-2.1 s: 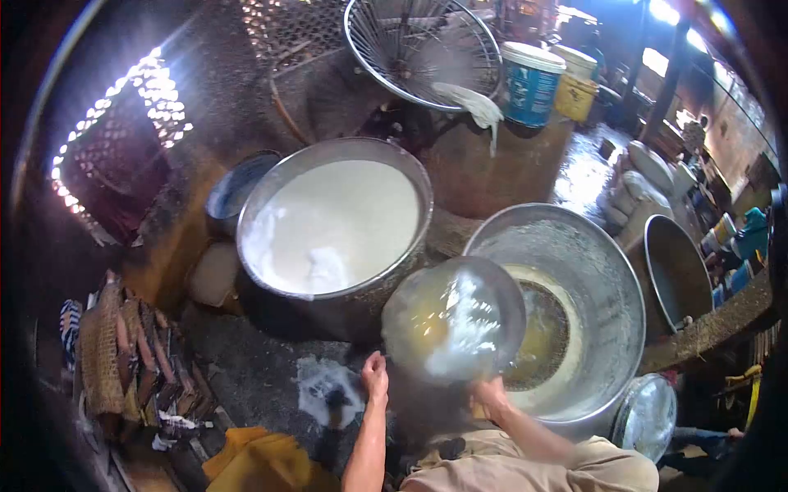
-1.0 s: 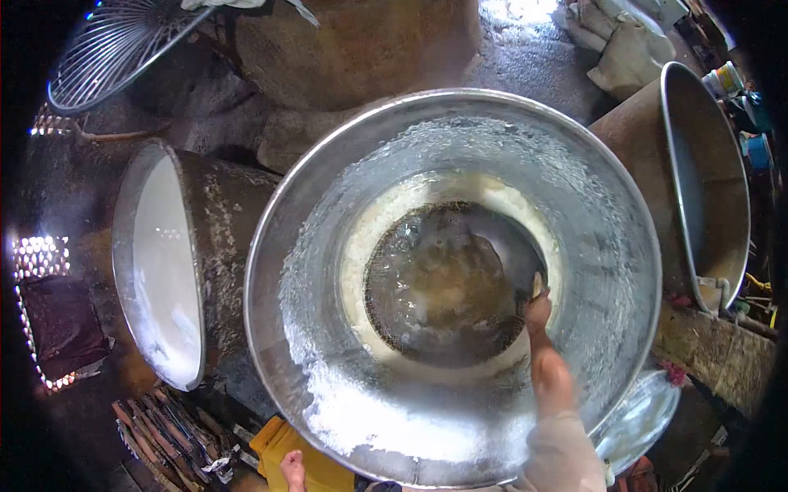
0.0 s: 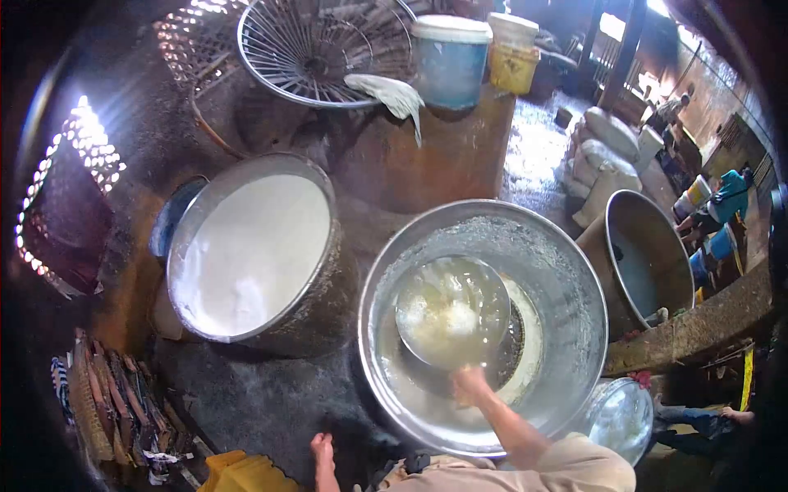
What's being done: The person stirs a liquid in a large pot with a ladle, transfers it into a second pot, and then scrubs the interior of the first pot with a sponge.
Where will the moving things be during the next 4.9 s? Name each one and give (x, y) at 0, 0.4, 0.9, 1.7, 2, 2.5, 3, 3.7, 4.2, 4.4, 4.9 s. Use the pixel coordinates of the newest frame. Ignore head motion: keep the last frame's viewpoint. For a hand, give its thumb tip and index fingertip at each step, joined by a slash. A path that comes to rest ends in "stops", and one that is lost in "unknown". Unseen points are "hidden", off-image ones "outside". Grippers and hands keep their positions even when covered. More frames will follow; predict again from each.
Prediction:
metal ladle with wooden handle: (452, 314) (350, 368) (438, 327) (461, 354) (456, 343) (433, 323) (335, 372) (513, 301) (455, 352) (450, 332) (425, 322)
left hand: (329, 432)/(330, 431) (313, 465)/(315, 461) (301, 430)/(297, 426) (317, 453)/(319, 453) (314, 460)/(320, 460) (325, 461)/(328, 461) (302, 467)/(305, 467) (321, 459)/(317, 458) (325, 466)/(323, 466) (327, 461)/(327, 462) (321, 446)/(321, 441)
right hand: (450, 371)/(454, 374) (387, 423)/(393, 417) (467, 367)/(452, 366) (478, 378)/(474, 388) (455, 379)/(453, 381) (428, 385)/(432, 387) (382, 424)/(394, 407) (532, 330)/(542, 325) (455, 387)/(453, 387) (448, 372)/(448, 374) (417, 388)/(420, 390)

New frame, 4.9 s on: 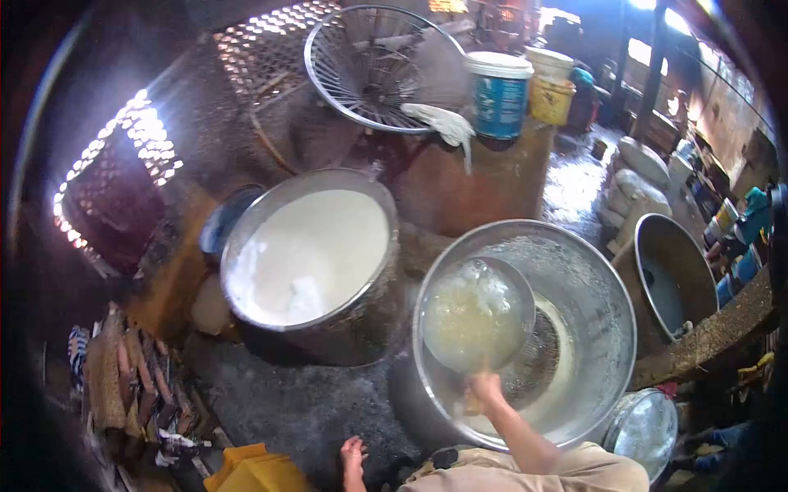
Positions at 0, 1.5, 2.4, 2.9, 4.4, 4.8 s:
metal ladle with wooden handle: (478, 315) (504, 359) (388, 238) (272, 256) (536, 330) (519, 362)
left hand: (359, 438)/(359, 434) (363, 444)/(358, 443) (299, 350)/(296, 348) (303, 333)/(295, 338) (422, 306)/(415, 312) (426, 304)/(416, 311)
right hand: (466, 375)/(468, 377) (514, 390)/(516, 392) (396, 282)/(397, 282) (281, 287)/(283, 287) (537, 366)/(541, 367) (519, 391)/(523, 390)

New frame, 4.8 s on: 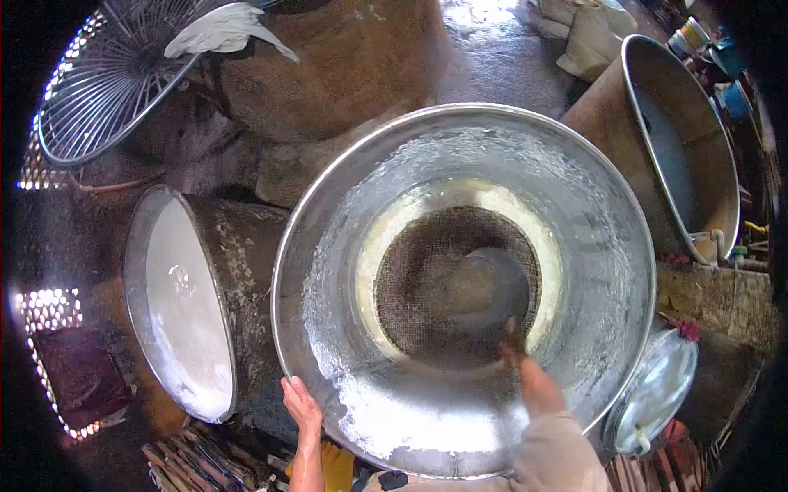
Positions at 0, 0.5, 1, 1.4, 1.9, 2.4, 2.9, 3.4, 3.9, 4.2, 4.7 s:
metal ladle with wooden handle: (486, 292) (403, 295) (173, 362) (168, 371) (179, 369) (142, 372) (269, 452) (334, 428) hidden hidden hidden
left hand: (295, 375)/(295, 375) (294, 374)/(296, 372) (197, 419)/(194, 415) (201, 411)/(202, 416) (202, 411)/(204, 414) (203, 414)/(211, 411) (223, 432)/(222, 424) (227, 472)/(227, 466) (179, 463)/(178, 457) (151, 440)/(152, 436) (113, 395)/(114, 391)
right hand: (497, 338)/(503, 327) (387, 369)/(394, 368) (220, 406)/(224, 409) (191, 402)/(190, 396) (197, 391)/(197, 391) (194, 418)/(179, 399) (304, 472)/(270, 461) (315, 413)/(311, 399) (112, 376)/(98, 365) (81, 356)/(71, 349) (69, 329)/(62, 316)

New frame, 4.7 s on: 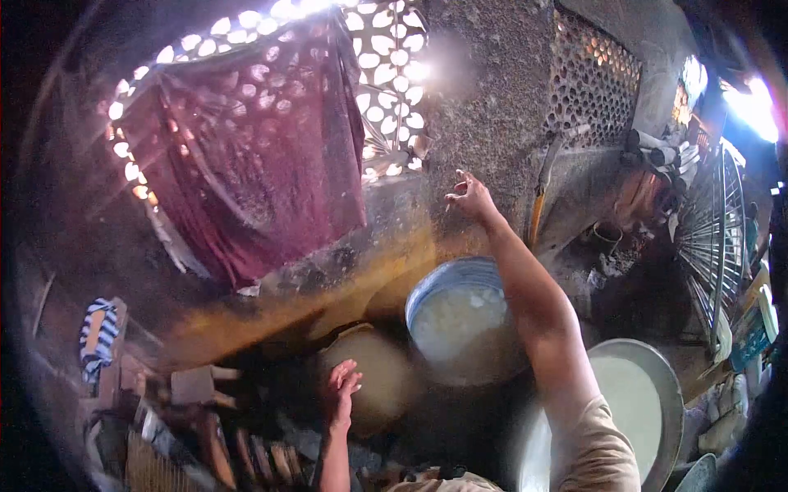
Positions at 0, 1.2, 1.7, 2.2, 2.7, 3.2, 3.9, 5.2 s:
dark rectangular scrubbing sponge: hidden (707, 296) hidden hidden hidden hidden hidden (687, 468)
left hand: (353, 371)/(350, 359) (534, 372)/(540, 364) unknown
right hand: (445, 194)/(459, 167) (711, 315)/(723, 297) unknown

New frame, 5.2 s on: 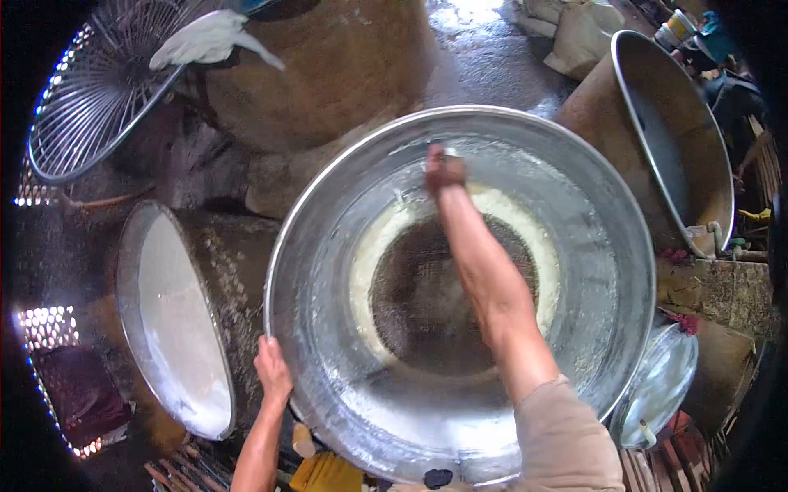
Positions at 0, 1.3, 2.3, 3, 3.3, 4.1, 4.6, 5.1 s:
dark rectangular scrubbing sponge: (447, 156) (447, 431) (594, 264) (573, 328) (374, 387) (394, 407) (563, 303) (463, 194)
right hand: (429, 146)/(427, 154) (445, 440)/(457, 442) (600, 258)/(601, 252) (573, 328)/(571, 325) (385, 401)/(389, 400) (404, 404)/(408, 398) (555, 314)/(554, 305) (477, 209)/(472, 201)

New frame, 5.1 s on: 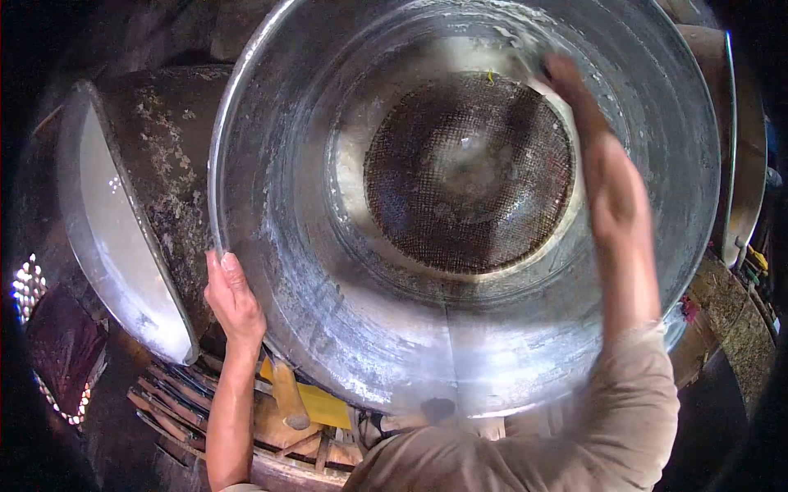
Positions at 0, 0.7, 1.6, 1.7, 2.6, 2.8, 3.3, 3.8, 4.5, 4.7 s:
dark rectangular scrubbing sponge: (537, 61) (504, 56) (344, 170) (366, 105) (631, 139) (546, 129) (457, 41) (485, 103) (572, 86) (601, 138)
left hand: (227, 251)/(230, 250) (226, 253)/(229, 250) (225, 266)/(215, 255) (225, 262)/(219, 253) (229, 257)/(234, 259) (228, 257)/(234, 262) (231, 254)/(227, 251) (229, 257)/(232, 259) (227, 259)/(228, 249) (224, 259)/(220, 252)
right hand: (552, 88)/(546, 75) (502, 72)/(512, 65) (334, 173)/(342, 161) (349, 98)/(356, 93) (631, 122)/(621, 123) (518, 132)/(531, 125) (449, 41)/(448, 46) (469, 119)/(465, 119) (567, 80)/(567, 83) (602, 134)/(597, 135)

